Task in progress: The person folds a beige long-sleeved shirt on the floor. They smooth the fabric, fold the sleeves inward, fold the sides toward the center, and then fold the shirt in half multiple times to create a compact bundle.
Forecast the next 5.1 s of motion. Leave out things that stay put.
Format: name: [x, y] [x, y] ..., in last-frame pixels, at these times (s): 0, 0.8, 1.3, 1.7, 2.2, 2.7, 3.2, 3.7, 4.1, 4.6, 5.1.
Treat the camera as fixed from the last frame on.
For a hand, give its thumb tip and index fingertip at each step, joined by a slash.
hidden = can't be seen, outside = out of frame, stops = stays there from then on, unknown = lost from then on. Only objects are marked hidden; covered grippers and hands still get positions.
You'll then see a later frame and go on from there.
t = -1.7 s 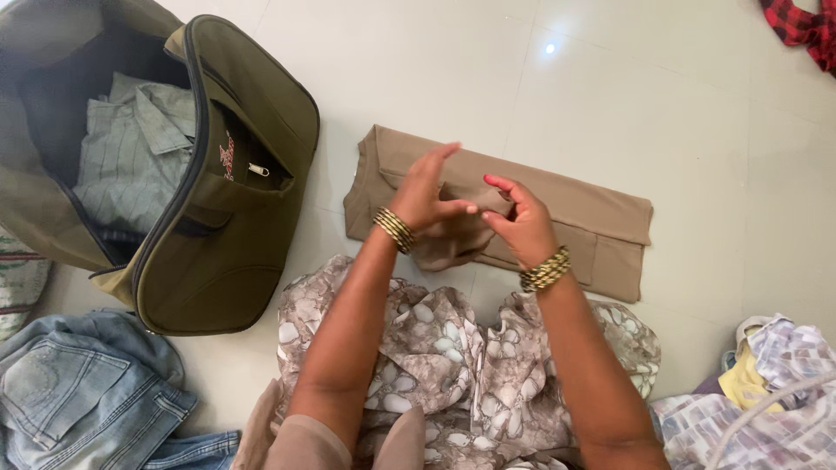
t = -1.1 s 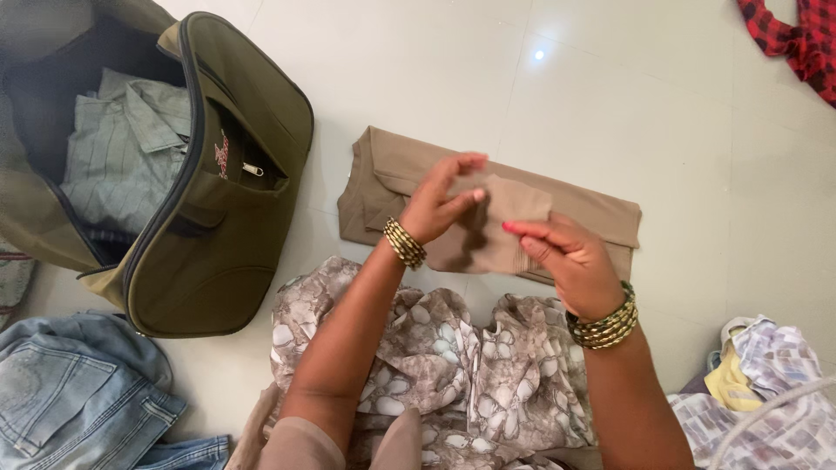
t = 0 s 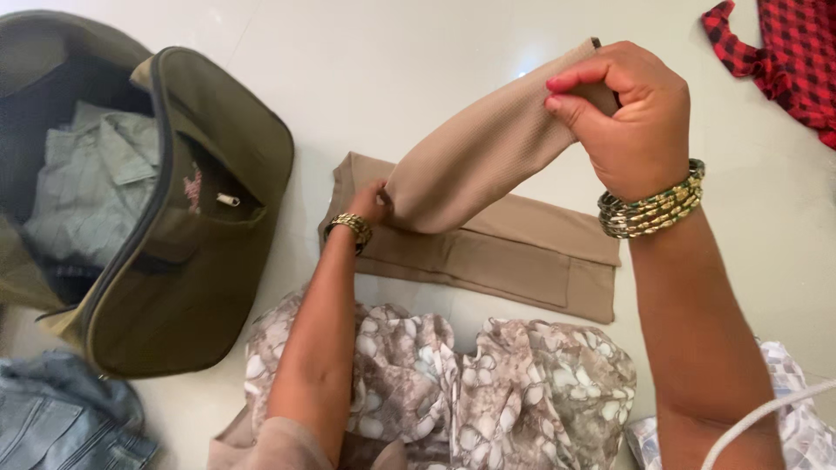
left hand: [385, 197]/[387, 183] [395, 183]/[393, 183] [446, 238]/[442, 212] [415, 224]/[419, 222] [421, 239]/[413, 239] [387, 202]/[378, 220] [411, 207]/[398, 214] [366, 196]/[361, 192] [382, 189]/[369, 182] [397, 182]/[400, 176] [410, 198]/[402, 178]
right hand: [559, 102]/[565, 93] [576, 233]/[581, 224] [572, 237]/[580, 228] [570, 241]/[574, 232] [568, 254]/[572, 239] [493, 247]/[494, 238] [424, 246]/[429, 239] [423, 255]/[422, 241] [430, 248]/[427, 240] [444, 200]/[438, 197] [419, 214]/[432, 194]

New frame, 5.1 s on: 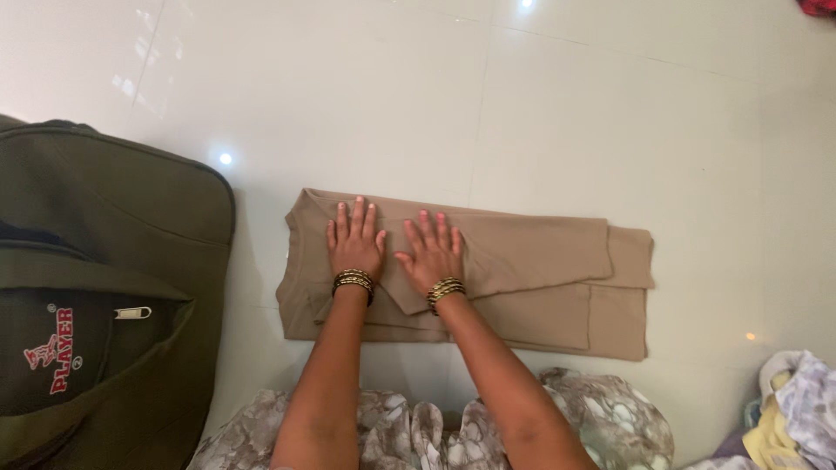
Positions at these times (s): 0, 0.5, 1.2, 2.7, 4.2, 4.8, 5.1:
beige long-sleeved shirt: [468, 277] [447, 276] [447, 274] [455, 273] [449, 275] [466, 275] [470, 277]
left hand: [383, 230]/[371, 204] [442, 271]/[433, 238] [428, 305]/[426, 283] [399, 302]/[400, 294] [476, 283]/[480, 253] [504, 262]/[500, 233] [505, 270]/[503, 235]
right hand: [397, 252]/[409, 220] [448, 274]/[457, 247] [559, 287]/[570, 289] [592, 267]/[595, 266] [486, 268]/[486, 243] [541, 246]/[547, 222] [526, 239]/[536, 214]

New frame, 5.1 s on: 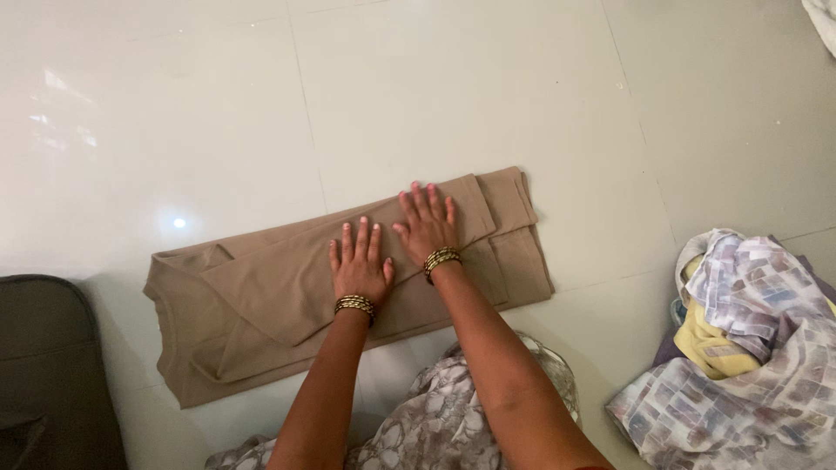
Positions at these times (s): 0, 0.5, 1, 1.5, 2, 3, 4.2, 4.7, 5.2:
beige long-sleeved shirt: [353, 279] [328, 286] [379, 280] [353, 286] [334, 289] [348, 281] [344, 285] [335, 282] [346, 282]
left hand: [387, 260]/[376, 225] [328, 292]/[303, 258] [225, 274]/[216, 265] [222, 275]/[219, 269] [206, 271]/[207, 271] [242, 267]/[244, 252] [234, 272]/[199, 249] [299, 276]/[270, 249] [313, 296]/[294, 266]
right hand: [396, 222]/[403, 191] [466, 195]/[469, 188] [359, 295]/[357, 289] [285, 345]/[284, 343] [264, 354]/[262, 350] [259, 266]/[257, 259] [230, 282]/[236, 250] [300, 281]/[298, 250] [387, 267]/[388, 256]

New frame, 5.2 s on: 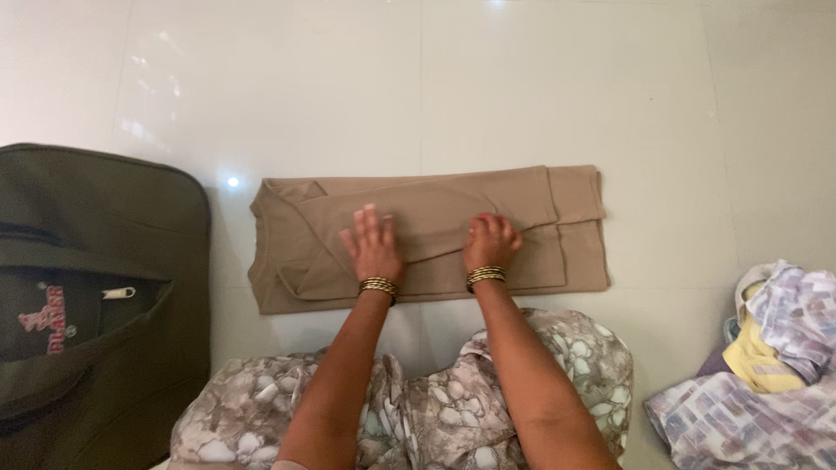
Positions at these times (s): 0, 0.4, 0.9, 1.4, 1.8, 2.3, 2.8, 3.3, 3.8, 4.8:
beige long-sleeved shirt: [428, 238] [430, 234] [424, 236] [426, 240] [428, 237] [432, 240] [434, 233] [427, 227] [445, 212] [441, 205]
left hand: [399, 243]/[387, 214] [425, 229]/[406, 202] [435, 225]/[415, 200] [439, 228]/[421, 197] [427, 242]/[409, 204] [380, 267]/[379, 260] [427, 266]/[421, 244] [396, 262]/[387, 237] [400, 251]/[382, 220] [410, 248]/[396, 221]
right hand: [467, 232]/[468, 223] [493, 215]/[496, 207] [517, 208]/[541, 193] [443, 203]/[447, 179] [553, 199]/[562, 186] [545, 212]/[553, 216] [518, 210]/[512, 223] [514, 225]/[544, 200] [495, 228]/[532, 199] [420, 269]/[422, 238]

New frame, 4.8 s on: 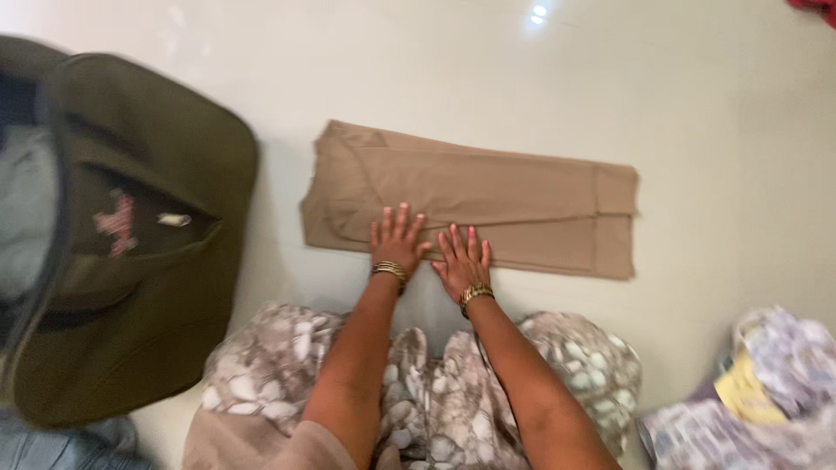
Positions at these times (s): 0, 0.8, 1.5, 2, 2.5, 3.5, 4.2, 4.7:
beige long-sleeved shirt: [468, 206] [463, 201] [459, 215] [457, 214] [457, 218] [483, 220] [469, 220] [446, 212]
left hand: [430, 242]/[421, 213] [466, 215]/[456, 188] [455, 225]/[436, 203] [463, 217]/[453, 187] unknown
right hand: [434, 264]/[442, 235] [484, 226]/[505, 200] [542, 209]/[572, 194] [509, 195]/[526, 175] [530, 190]/[552, 168] [569, 206]/[598, 200] [562, 225]/[588, 214] [575, 222]/[573, 227]

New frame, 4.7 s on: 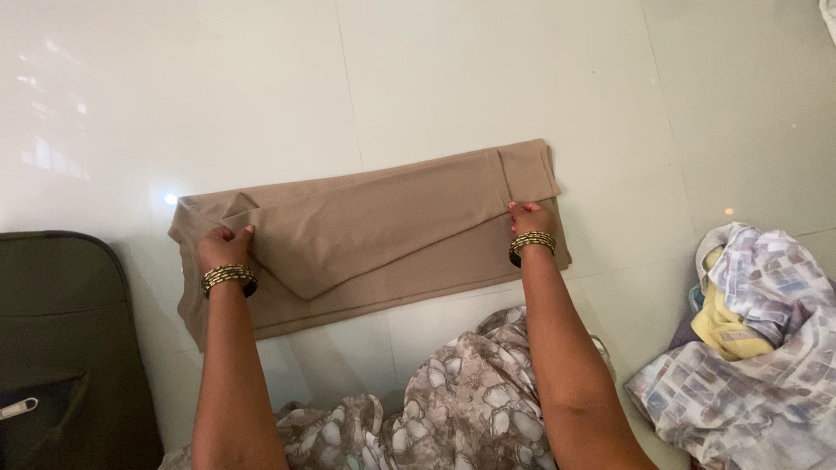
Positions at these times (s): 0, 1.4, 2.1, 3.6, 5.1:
beige long-sleeved shirt: [374, 240] [377, 241] [399, 234] [321, 259] [323, 273]
left hand: [251, 229]/[236, 240] [281, 239]/[229, 215] [346, 246]/[317, 218] [327, 253]/[332, 244] [332, 276]/[321, 259]
right hand: [510, 206]/[510, 211] [512, 201]/[526, 192] [456, 220]/[471, 188] [387, 221]/[393, 211] [433, 277]/[451, 258]

